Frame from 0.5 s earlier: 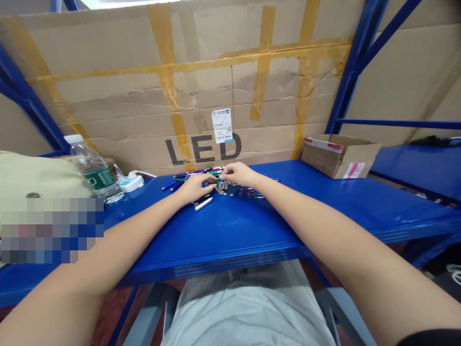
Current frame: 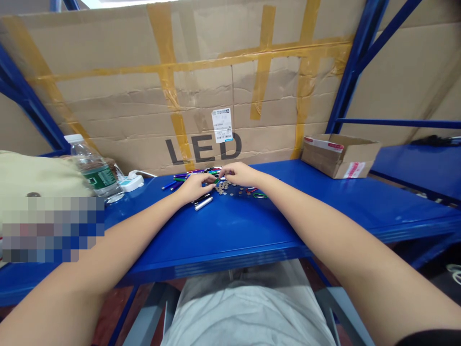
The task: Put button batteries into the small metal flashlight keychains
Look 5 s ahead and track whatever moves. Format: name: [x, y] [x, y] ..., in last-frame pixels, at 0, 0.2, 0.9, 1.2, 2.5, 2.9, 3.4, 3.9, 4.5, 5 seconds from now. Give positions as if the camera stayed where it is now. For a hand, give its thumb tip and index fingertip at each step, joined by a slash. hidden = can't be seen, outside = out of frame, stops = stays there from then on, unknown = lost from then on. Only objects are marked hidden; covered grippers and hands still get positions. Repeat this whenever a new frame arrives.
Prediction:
green metal flashlight body: [215, 179] [213, 177] [206, 168] [207, 170] [207, 170] [212, 174] [216, 175] stops
flashlight end cap with keychain clip: hidden hidden hidden [209, 183] [213, 180] [218, 171] [222, 172] stops
left hand: [215, 185]/[218, 181] [213, 181]/[215, 178] [206, 173]/[206, 169] [207, 174]/[207, 170] [206, 175]/[207, 171] [209, 179]/[212, 174] [213, 180]/[217, 176] [214, 178]/[218, 174] stops
right hand: [228, 176]/[219, 178] [230, 171]/[223, 172] [216, 184]/[210, 187] [213, 185]/[209, 187] [214, 181]/[208, 182] [219, 170]/[220, 171] [222, 173]/[224, 176] [224, 174]/[225, 179] [222, 171]/[229, 178] [221, 165]/[227, 175]

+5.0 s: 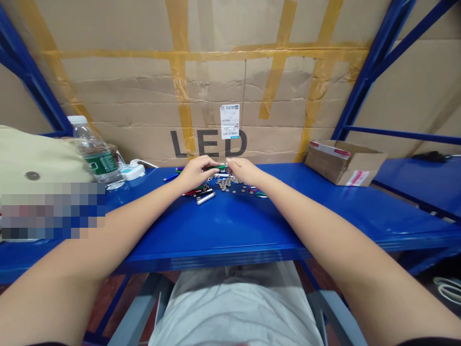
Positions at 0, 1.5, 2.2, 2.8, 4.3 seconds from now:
green metal flashlight body: [221, 167] [217, 171] [214, 182] [214, 183] [213, 171]
left hand: [218, 170]/[220, 167] [211, 173]/[218, 172] [221, 177]/[223, 176] [217, 174]/[220, 174] [221, 173]/[216, 180]
right hand: [227, 160]/[231, 172] [237, 174]/[237, 175] [227, 176]/[227, 179] [227, 182]/[237, 185] [225, 178]/[230, 184]

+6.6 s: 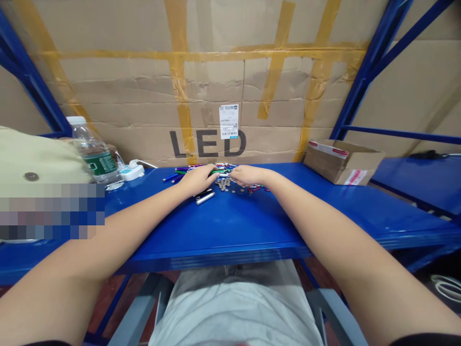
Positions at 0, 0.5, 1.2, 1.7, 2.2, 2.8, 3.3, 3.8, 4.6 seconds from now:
green metal flashlight body: [218, 172] [218, 174] [223, 163] stops
purple metal flashlight body: hidden hidden hidden [197, 167] [196, 170] [194, 160] [211, 171] [216, 174] [219, 177]
flashlight end cap with keychain clip: [227, 174] [230, 175] [232, 164] [230, 163] [230, 163] hidden hidden hidden hidden
left hand: [218, 174]/[218, 173] [212, 175]/[214, 173] [218, 161]/[217, 161] [205, 159]/[207, 161] [191, 172]/[192, 171] [195, 163]/[196, 160] [212, 172]/[220, 166] [215, 177]/[219, 174] [216, 183]/[220, 179]
right hand: [231, 175]/[238, 180] [234, 173]/[236, 178] [231, 162]/[234, 163] [235, 159]/[235, 156] [239, 181]/[237, 181] [242, 197]/[239, 199] [244, 196]/[242, 198] [242, 190]/[237, 184] [228, 177]/[230, 175]

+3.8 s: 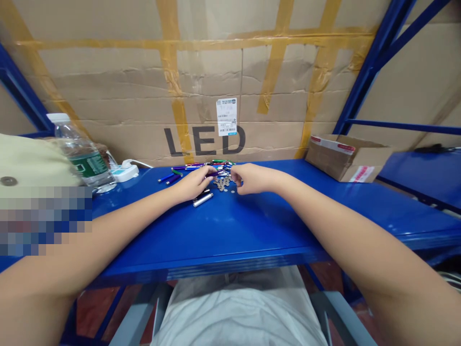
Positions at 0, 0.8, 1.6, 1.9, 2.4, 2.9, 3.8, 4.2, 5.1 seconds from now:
purple metal flashlight body: [214, 174] [217, 177] [217, 178] [214, 178] [216, 182] stops
left hand: [213, 177]/[217, 174] [214, 183]/[218, 178] [214, 183]/[219, 178] [214, 181]/[220, 176] [217, 186]/[216, 184] [217, 188]/[217, 186] [217, 188]/[219, 186] stops
right hand: [242, 190]/[236, 184] [226, 177]/[229, 174] [226, 173]/[223, 172] [232, 169]/[227, 170] [235, 192]/[232, 192] [234, 192]/[229, 191] [231, 181]/[232, 182] [228, 180]/[226, 179] [239, 183]/[237, 185]

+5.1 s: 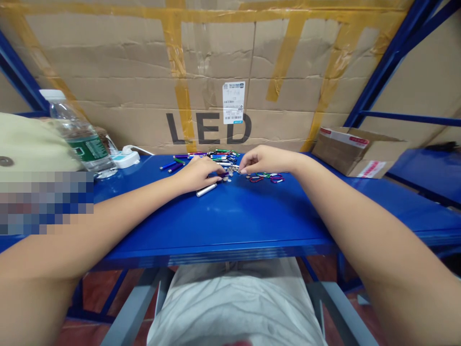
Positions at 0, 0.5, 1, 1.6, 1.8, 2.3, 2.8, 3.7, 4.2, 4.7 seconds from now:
purple metal flashlight body: [222, 174] [223, 174] [222, 174] [223, 175] [223, 175] [218, 166] [210, 150] [220, 164] stops
flashlight end cap with keychain clip: hidden hidden hidden hidden hidden hidden [217, 168] [230, 159] stops
left hand: [222, 179]/[225, 177] [222, 179]/[225, 176] [222, 178]/[225, 176] [222, 178]/[225, 176] [222, 178]/[224, 176] [217, 170]/[219, 167] [208, 157]/[210, 153] [218, 169]/[219, 168] [218, 165]/[223, 166] [219, 165]/[224, 164]
right hand: [244, 173]/[241, 175] [236, 172]/[230, 174] [251, 176]/[248, 176] [240, 174]/[236, 175] [235, 174]/[233, 174] [232, 168]/[231, 168] [223, 168]/[219, 171] [234, 164]/[231, 159] [233, 163]/[231, 160] [233, 159]/[234, 157]

